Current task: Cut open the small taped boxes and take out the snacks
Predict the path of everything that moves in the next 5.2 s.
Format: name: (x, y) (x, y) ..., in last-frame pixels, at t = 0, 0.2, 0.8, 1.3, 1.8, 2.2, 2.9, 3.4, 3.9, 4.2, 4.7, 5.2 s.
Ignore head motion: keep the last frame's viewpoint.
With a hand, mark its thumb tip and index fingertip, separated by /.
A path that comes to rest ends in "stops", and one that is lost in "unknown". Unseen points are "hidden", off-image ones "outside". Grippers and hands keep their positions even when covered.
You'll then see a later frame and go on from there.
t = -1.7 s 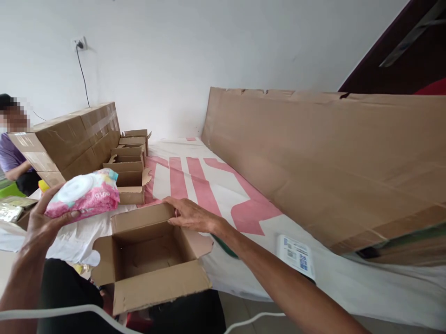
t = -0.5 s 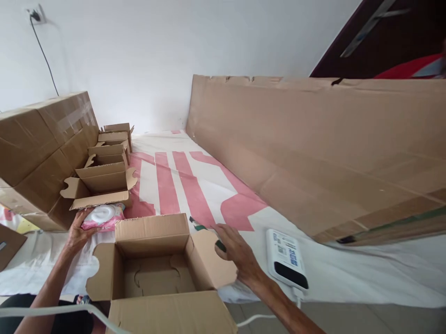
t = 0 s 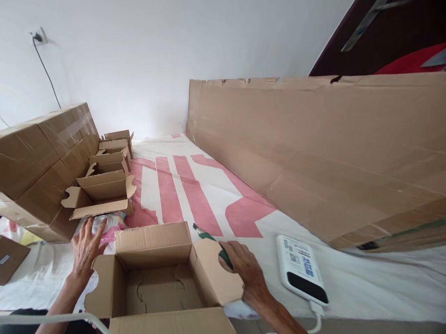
pink wet wipes pack: (106, 225) (107, 226) (109, 210) (113, 196) (114, 190) (115, 190) (112, 189) (108, 196) (108, 196) (108, 196) (108, 196) hidden
open empty cardboard box: (159, 280) (159, 280) (159, 280) (159, 280) (159, 280) (159, 280) (159, 280) (159, 280) (148, 274) (150, 261) (146, 253) (106, 193)
green utility knife: (217, 248) (216, 246) (214, 244) (214, 243) (215, 244) (219, 247) (217, 248) (214, 238) (212, 242) (211, 240) stops
open empty cardboard box: (101, 196) (102, 196) (105, 182) (109, 171) (111, 166) (110, 166) stops
left hand: (102, 239)/(105, 220) (103, 237)/(108, 218) (106, 217)/(111, 201) (109, 203)/(114, 188) (111, 197)/(115, 183) (113, 197)/(117, 182) (105, 201)/(110, 191) (140, 307)/(142, 271) outside/(142, 316) (137, 325)/(141, 294) (110, 283)/(121, 282) (84, 212)/(93, 206)
right hand: (222, 254)/(216, 246) (222, 252)/(217, 246) (224, 254)/(216, 245) (229, 259)/(216, 245) (233, 263)/(218, 245) (239, 268)/(218, 248) (222, 255)/(218, 250) (220, 253)/(216, 247) (216, 249)/(217, 248) stops

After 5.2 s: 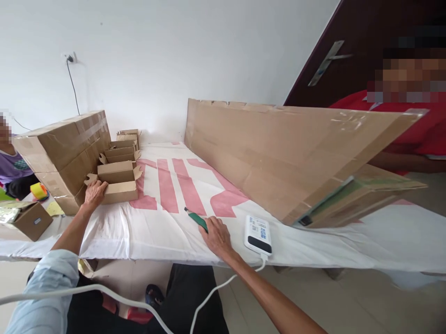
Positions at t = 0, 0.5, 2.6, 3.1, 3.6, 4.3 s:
small box with yellowish tape: (26, 220) (26, 220) (26, 220) (26, 220) (44, 226) (102, 228)

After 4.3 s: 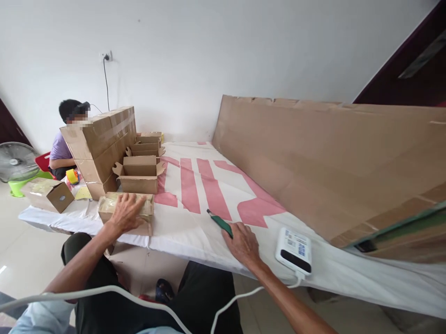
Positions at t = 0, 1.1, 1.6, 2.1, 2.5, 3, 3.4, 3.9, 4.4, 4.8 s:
green utility knife: (221, 223) (220, 222) (221, 222) (213, 215) (194, 217) (194, 212) (162, 214) (155, 212) (148, 210) (150, 208)
small box with yellowish tape: (127, 212) (144, 215) (153, 217) stops
left hand: (140, 220)/(145, 199) (123, 203)/(125, 203) (129, 211)/(133, 207) unknown
right hand: (225, 229)/(227, 230) (225, 228)/(226, 230) (225, 229)/(226, 229) (213, 221)/(212, 221) (194, 224)/(190, 217) (192, 219)/(189, 215) (164, 217)/(160, 217) (158, 213)/(155, 218) (152, 210)/(158, 217) (153, 207)/(160, 213)

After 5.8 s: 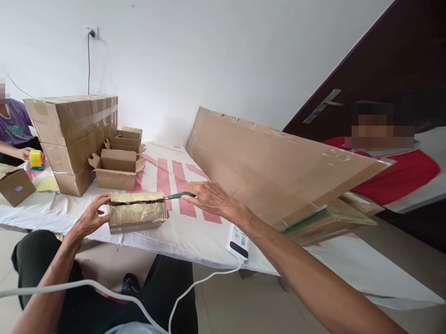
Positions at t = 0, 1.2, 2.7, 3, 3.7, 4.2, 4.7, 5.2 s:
green utility knife: (180, 195) (202, 227) stops
left hand: (111, 215)/(116, 202) (113, 217)/(114, 189) (120, 214)/(118, 191) (118, 199)/(116, 190) (116, 203)/(112, 200) (115, 200)/(119, 203) (114, 200)/(117, 199) (116, 202)/(118, 207)
right hand: (185, 195)/(189, 201) (151, 206)/(156, 192) (157, 200)/(155, 198) (168, 202)/(167, 194) (158, 206)/(158, 203) stops

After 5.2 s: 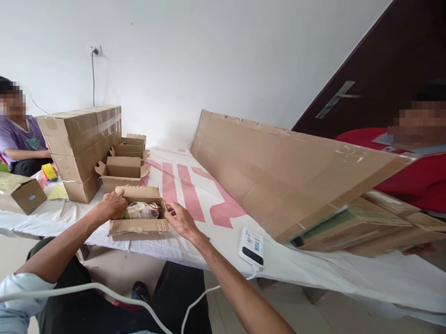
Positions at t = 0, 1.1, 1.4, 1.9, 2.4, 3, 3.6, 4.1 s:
red rice cracker bag: (141, 211) (141, 211) (135, 211) (134, 211) (137, 199) (134, 182) (143, 185) (145, 185)
left hand: (123, 208)/(124, 213) (125, 220)/(118, 199) (127, 223)/(121, 204) (126, 222)/(118, 203) (127, 222)/(122, 202) (122, 198)/(119, 189) (115, 212)/(131, 191) (119, 212)/(127, 191)
right hand: (166, 213)/(163, 206) (159, 214)/(151, 204) (151, 213)/(150, 212) (149, 204)/(147, 208) (161, 183)/(159, 186) (163, 164)/(160, 169) (154, 188)/(150, 181) (159, 179)/(152, 176)

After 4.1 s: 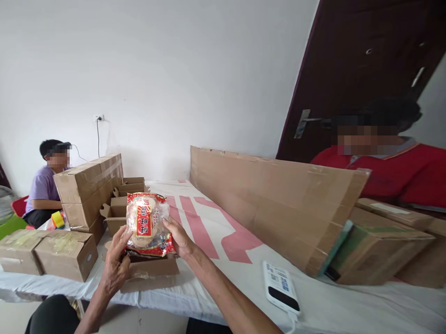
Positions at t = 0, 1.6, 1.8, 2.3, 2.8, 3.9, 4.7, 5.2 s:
red rice cracker bag: (148, 225) (145, 210) (143, 217) (146, 221) (146, 222) (145, 212) (113, 149) (123, 182)
left hand: (126, 256)/(133, 232) (134, 213)/(131, 204) (135, 220)/(135, 216) (138, 234)/(134, 227) (135, 239)/(134, 228) (132, 235)/(135, 218) (112, 174)/(107, 172) (111, 191)/(107, 191)
right hand: (160, 217)/(154, 214) (154, 208)/(152, 209) (152, 214)/(152, 219) (156, 219)/(154, 222) (156, 219)/(153, 222) (158, 214)/(154, 213) (145, 216)/(142, 204) (158, 282)/(166, 285)

